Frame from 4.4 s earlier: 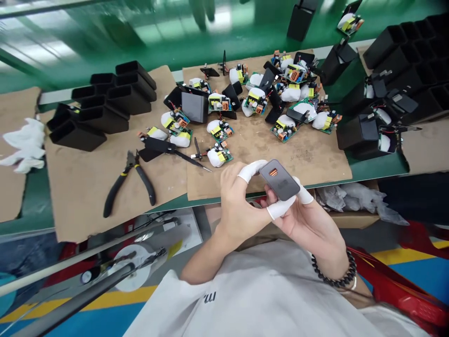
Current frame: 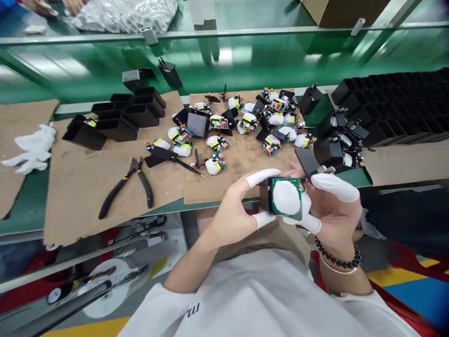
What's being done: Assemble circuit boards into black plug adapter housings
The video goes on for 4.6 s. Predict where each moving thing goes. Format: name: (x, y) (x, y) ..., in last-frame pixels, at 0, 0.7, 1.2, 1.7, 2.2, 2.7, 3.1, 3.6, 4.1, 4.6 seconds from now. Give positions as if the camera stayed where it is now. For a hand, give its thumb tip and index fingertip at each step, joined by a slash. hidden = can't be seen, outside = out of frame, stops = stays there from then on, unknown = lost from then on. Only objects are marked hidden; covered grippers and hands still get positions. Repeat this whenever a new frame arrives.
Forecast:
circuit board with plug cover: (286, 198) (291, 205) (286, 208) (283, 211) (276, 202) (272, 196) hidden hidden hidden hidden
black adapter housing: (267, 195) (267, 200) (265, 201) (277, 203) (271, 201) (265, 198) (267, 186) (264, 189) (277, 183) (266, 184)
left hand: (279, 213)/(281, 173) (277, 214)/(290, 178) (276, 215)/(288, 180) (276, 221)/(282, 183) (274, 230)/(276, 187) (271, 222)/(269, 184) (269, 197)/(267, 173) (267, 198)/(257, 175) (248, 203)/(234, 177) (244, 198)/(238, 178)
right hand: (287, 214)/(313, 181) (288, 219)/(327, 194) unknown

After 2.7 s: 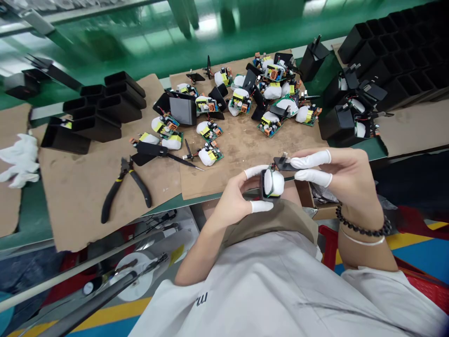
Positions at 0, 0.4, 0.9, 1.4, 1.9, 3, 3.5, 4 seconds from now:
black adapter housing: (267, 185) (266, 172) (257, 180) (269, 170) (261, 170) (297, 160) (250, 184) (244, 186)
left hand: (276, 210)/(271, 169) (272, 183)/(267, 157) (270, 184)/(257, 160) (250, 192)/(230, 166) (244, 187)/(234, 167) (229, 165)/(232, 142) (279, 189)/(253, 152) (285, 187)/(259, 162)
right hand: (290, 176)/(296, 166) (283, 177)/(275, 173) (269, 180)/(266, 174) (274, 179)/(273, 169) (271, 178)/(268, 171) (279, 170)/(280, 160) (284, 162)/(267, 169) (286, 167)/(276, 162)

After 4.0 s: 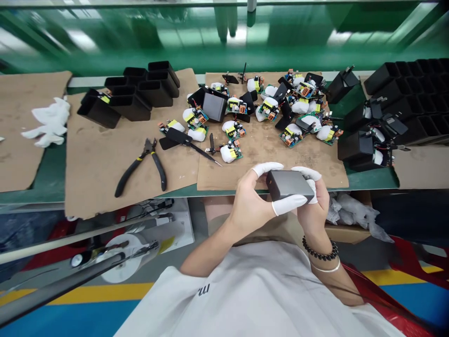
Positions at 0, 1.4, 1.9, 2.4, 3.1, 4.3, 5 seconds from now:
black adapter housing: (289, 185) (138, 88) (138, 80) (138, 75) stops
black adapter housing: (98, 110) (98, 110) (100, 107) (265, 174) (270, 171) stops
circuit board with plug cover: hidden hidden hidden hidden hidden (279, 93) (311, 176)
circuit board with plug cover: (267, 110) (267, 110) (267, 110) (267, 110) (265, 109) (260, 133) (260, 133)
left hand: (308, 196)/(281, 169) (223, 133)/(221, 108) (94, 100)/(83, 98) (262, 172)/(261, 153) (272, 173)/(267, 151) (252, 144)/(250, 136) (267, 185)/(262, 152)
right hand: (305, 177)/(294, 172) (230, 109)/(238, 92) unknown

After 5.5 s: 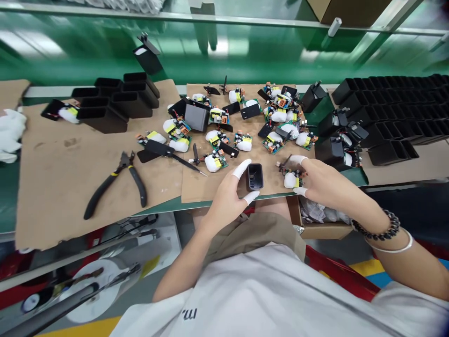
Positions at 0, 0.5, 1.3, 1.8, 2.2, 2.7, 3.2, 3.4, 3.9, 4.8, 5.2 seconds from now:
black adapter housing: (255, 177) (260, 181) (265, 197) (262, 195) (262, 197) (260, 196) (260, 198) (263, 189) (266, 207) (266, 182) (286, 178)
circuit board with plug cover: (293, 179) (305, 167) (284, 200) (277, 197) (278, 200) (277, 199) (271, 201) (266, 191) (268, 206) hidden hidden
left hand: (254, 191)/(249, 159) (265, 199)/(256, 167) (271, 210)/(270, 177) (266, 204)/(269, 176) (265, 204)/(270, 178) (263, 203)/(266, 177) (266, 205)/(263, 179) (272, 205)/(256, 172) (268, 232)/(268, 188) (255, 194)/(256, 171) (225, 194)/(222, 176)
right hand: (304, 185)/(293, 175) (305, 181)/(299, 160) (280, 219)/(288, 171) (276, 219)/(283, 172) (277, 217)/(279, 177) (277, 216)/(280, 178) (271, 217)/(267, 175) (273, 213)/(276, 166) (280, 194)/(282, 183) (266, 190)/(263, 176) (266, 184)/(266, 176)

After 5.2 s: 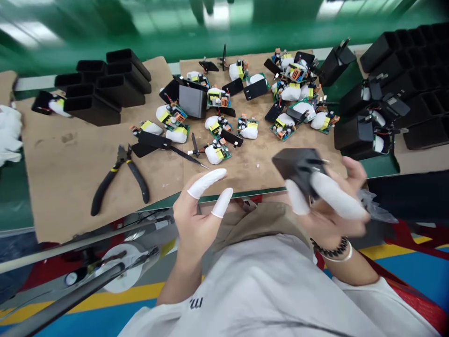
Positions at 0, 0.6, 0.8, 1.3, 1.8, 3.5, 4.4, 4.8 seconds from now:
black adapter housing: (297, 169) (292, 177) (293, 180) (282, 175) hidden (259, 9) outside outside
black adapter housing: (93, 110) (93, 110) (93, 110) (93, 110) (93, 110) (81, 108) (226, 195) (239, 186)
circuit board with plug cover: (248, 127) (248, 127) (248, 127) (248, 127) (248, 127) (248, 127) (258, 147) (257, 147)
left hand: (228, 190)/(223, 171) (275, 167)/(284, 160) (271, 171)/(280, 158) (275, 189)/(258, 155) (300, 190)/(262, 132) (105, 103)/(63, 94) (238, 202)/(221, 177) (250, 196)/(235, 166)
right hand: (274, 178)/(274, 168) (272, 182)/(271, 164) (274, 182)/(270, 171) (269, 177)/(278, 165) (283, 163)/(260, 171) (254, 3)/outside (268, 123)/(267, 133) (268, 147)/(262, 145)

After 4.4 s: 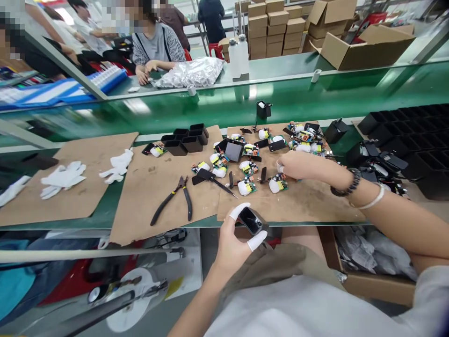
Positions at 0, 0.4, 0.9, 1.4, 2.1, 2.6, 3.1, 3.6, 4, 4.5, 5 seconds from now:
black adapter housing: (250, 222) (262, 215) (277, 207) (276, 200) (292, 209) (293, 211) (292, 213) (291, 214) (290, 215) (293, 217) (294, 219)
circuit board with plug cover: (278, 184) (277, 185) (308, 206) (325, 195) (311, 213) (311, 214) (310, 216) (308, 219) (306, 219) (304, 221) (296, 219)
left hand: (260, 230)/(247, 206) (271, 225)/(261, 197) (286, 222)/(272, 194) (284, 206)/(268, 196) (290, 220)/(297, 192) (292, 221)/(300, 195) (291, 221)/(300, 198) (292, 223)/(299, 198) (289, 223)/(298, 199) (288, 221)/(299, 200) (300, 242)/(298, 212)
right hand: (286, 168)/(285, 174) (286, 185)/(281, 183) (299, 235)/(300, 194) (314, 205)/(321, 188) (303, 229)/(311, 199) (303, 234)/(308, 198) (302, 238)/(307, 201) (301, 240)/(305, 204) (298, 238)/(303, 203) (300, 237)/(303, 214) (313, 214)/(315, 191)

